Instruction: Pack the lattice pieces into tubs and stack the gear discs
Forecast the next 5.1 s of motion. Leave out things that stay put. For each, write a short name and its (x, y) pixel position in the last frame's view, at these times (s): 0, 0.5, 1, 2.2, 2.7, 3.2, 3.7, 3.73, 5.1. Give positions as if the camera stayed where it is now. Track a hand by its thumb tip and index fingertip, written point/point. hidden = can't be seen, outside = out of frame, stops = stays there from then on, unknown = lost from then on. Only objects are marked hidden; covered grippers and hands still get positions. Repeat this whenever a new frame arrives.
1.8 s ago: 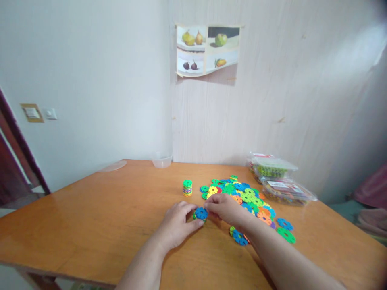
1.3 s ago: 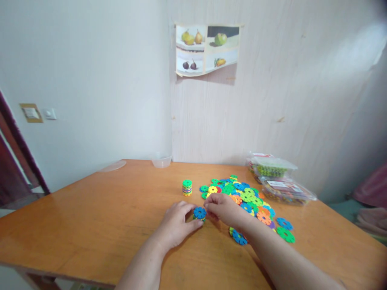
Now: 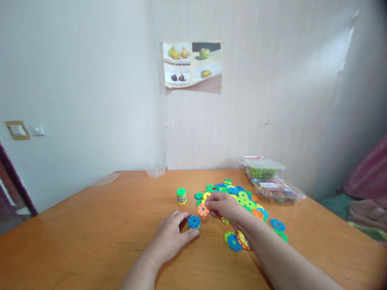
light orange gear disc: (203, 209) (194, 220) (194, 220) hidden hidden hidden hidden hidden hidden
lime green gear disc: (226, 220) (226, 218) (227, 216) (194, 222) (194, 220) (194, 221) (194, 221) (194, 221) hidden
green gear disc: hidden (217, 212) (217, 212) (217, 212) (217, 212) (217, 212) (216, 212) (216, 212) (195, 220)
right hand: (208, 205)/(209, 207) (210, 205)/(209, 208) (229, 223)/(230, 214) (199, 211)/(196, 206) (194, 227)/(193, 224) (226, 207)/(226, 207) (217, 216)/(219, 211) (218, 216)/(220, 211) (216, 206)/(218, 204)

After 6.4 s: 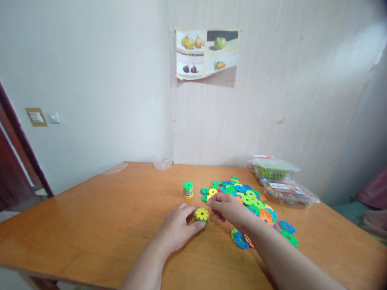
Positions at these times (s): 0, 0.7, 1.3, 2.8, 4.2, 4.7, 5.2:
blue gear disc: hidden (222, 201) (212, 198) (200, 213) hidden hidden hidden
blue gear disc: hidden hidden (223, 206) (205, 206) (201, 211) stops
yellow gear disc: hidden hidden hidden hidden hidden (220, 203) (205, 206)
right hand: (209, 205)/(210, 209) (224, 201)/(225, 200) (216, 194)/(219, 200) (209, 203)/(210, 205) (220, 197)/(220, 199) (218, 202)/(221, 208) (208, 201)/(210, 204)

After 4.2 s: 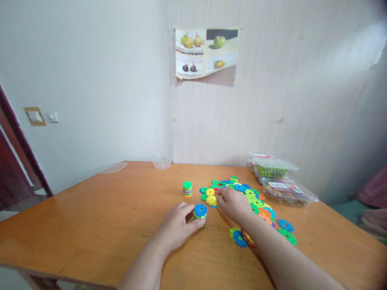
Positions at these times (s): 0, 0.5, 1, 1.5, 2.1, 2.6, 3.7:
yellow gear disc: hidden (219, 202) (203, 205) (201, 210) (201, 210) hidden hidden
yellow gear disc: (212, 200) (212, 200) (212, 200) (212, 200) (214, 200) (200, 210) (200, 210)
left hand: (203, 222)/(201, 215) (204, 222)/(200, 214) (203, 224)/(200, 217) (204, 224)/(200, 212) (204, 224)/(200, 214) (204, 221)/(200, 218) (192, 206)/(196, 215)
right hand: (219, 196)/(219, 198) (217, 201)/(220, 207) (207, 200)/(209, 203) (213, 203)/(213, 197) (217, 192)/(219, 200) (206, 203)/(208, 207) (201, 202)/(203, 214)

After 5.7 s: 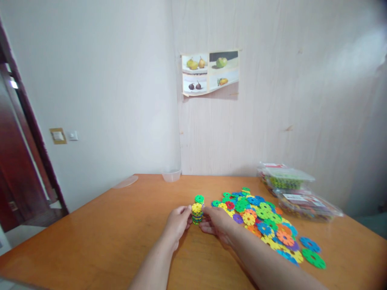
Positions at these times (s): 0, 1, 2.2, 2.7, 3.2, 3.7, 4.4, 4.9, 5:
blue gear disc: (265, 230) (267, 228) (228, 242) (228, 242) (228, 242) (228, 242) (228, 240) hidden hidden
orange gear disc: hidden (253, 230) hidden (252, 232) (243, 223) (223, 244) (223, 244) (225, 240) (224, 240)
left hand: (194, 205)/(194, 213) (185, 202)/(184, 212) (182, 204)/(182, 213) (181, 203)/(180, 210) (181, 204)/(181, 214) (203, 219)/(199, 232) (222, 253)/(223, 240) (227, 246)/(221, 239) (225, 246)/(221, 239)
right hand: (201, 208)/(204, 214) (271, 226)/(269, 227) (233, 225)/(234, 230) (254, 237)/(258, 229) (245, 217)/(250, 227) (238, 229)/(240, 234) (248, 241)/(249, 233) (247, 240)/(252, 233) (248, 241)/(253, 235)

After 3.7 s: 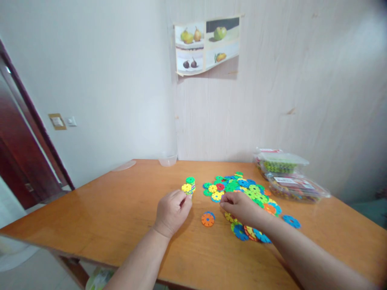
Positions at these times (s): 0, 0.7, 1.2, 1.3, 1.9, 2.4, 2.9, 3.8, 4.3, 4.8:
yellow gear disc: (230, 216) (230, 213) (231, 213) (231, 213) (216, 211) (210, 215) (210, 215) hidden hidden hidden
blue gear disc: (241, 233) (241, 233) (241, 233) (241, 233) (241, 233) (241, 233) (239, 229) (210, 213) stops
lime green gear disc: (235, 227) (235, 227) (235, 227) (235, 227) (235, 227) (235, 227) (235, 227) (235, 222) (235, 219) (234, 218)
left hand: (189, 197)/(184, 208) (205, 226)/(207, 216) (210, 221)/(206, 215) (209, 221)/(206, 215) (209, 221)/(206, 216) (211, 224)/(206, 215) (209, 222)/(206, 216) (211, 223)/(206, 215) (210, 223)/(208, 212) (211, 221)/(208, 215)
right hand: (223, 207)/(224, 211) (232, 218)/(234, 211) (231, 217)/(236, 211) (232, 217)/(237, 212) (219, 206)/(220, 205) (221, 212)/(218, 211) (244, 238)/(240, 223) (216, 212)/(214, 210) (239, 228)/(239, 216) (239, 227)/(235, 215)

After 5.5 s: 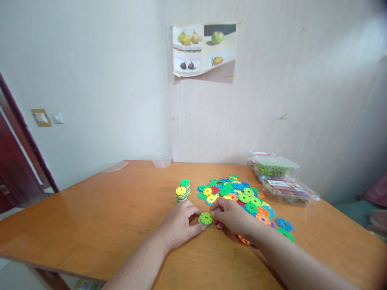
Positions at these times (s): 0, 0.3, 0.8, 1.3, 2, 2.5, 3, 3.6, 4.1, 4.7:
light blue gear disc: (259, 240) (259, 240) (259, 240) (241, 224) (205, 216) (205, 217) (205, 217) hidden hidden hidden
yellow gear disc: hidden hidden (247, 232) (247, 232) (234, 224) (226, 220) (215, 213) (205, 217) (205, 217) hidden
orange gear disc: (244, 239) (244, 239) (244, 239) (244, 239) (244, 239) (244, 239) (244, 239) (226, 224) (221, 217) (204, 217)
right hand: (212, 217)/(212, 214) (214, 217)/(212, 214) (255, 234)/(255, 224) (243, 230)/(244, 227) (208, 211)/(212, 217) (230, 229)/(226, 216) (219, 210)/(222, 212) (228, 227)/(226, 218) (223, 213)/(226, 213) (211, 216)/(210, 215)

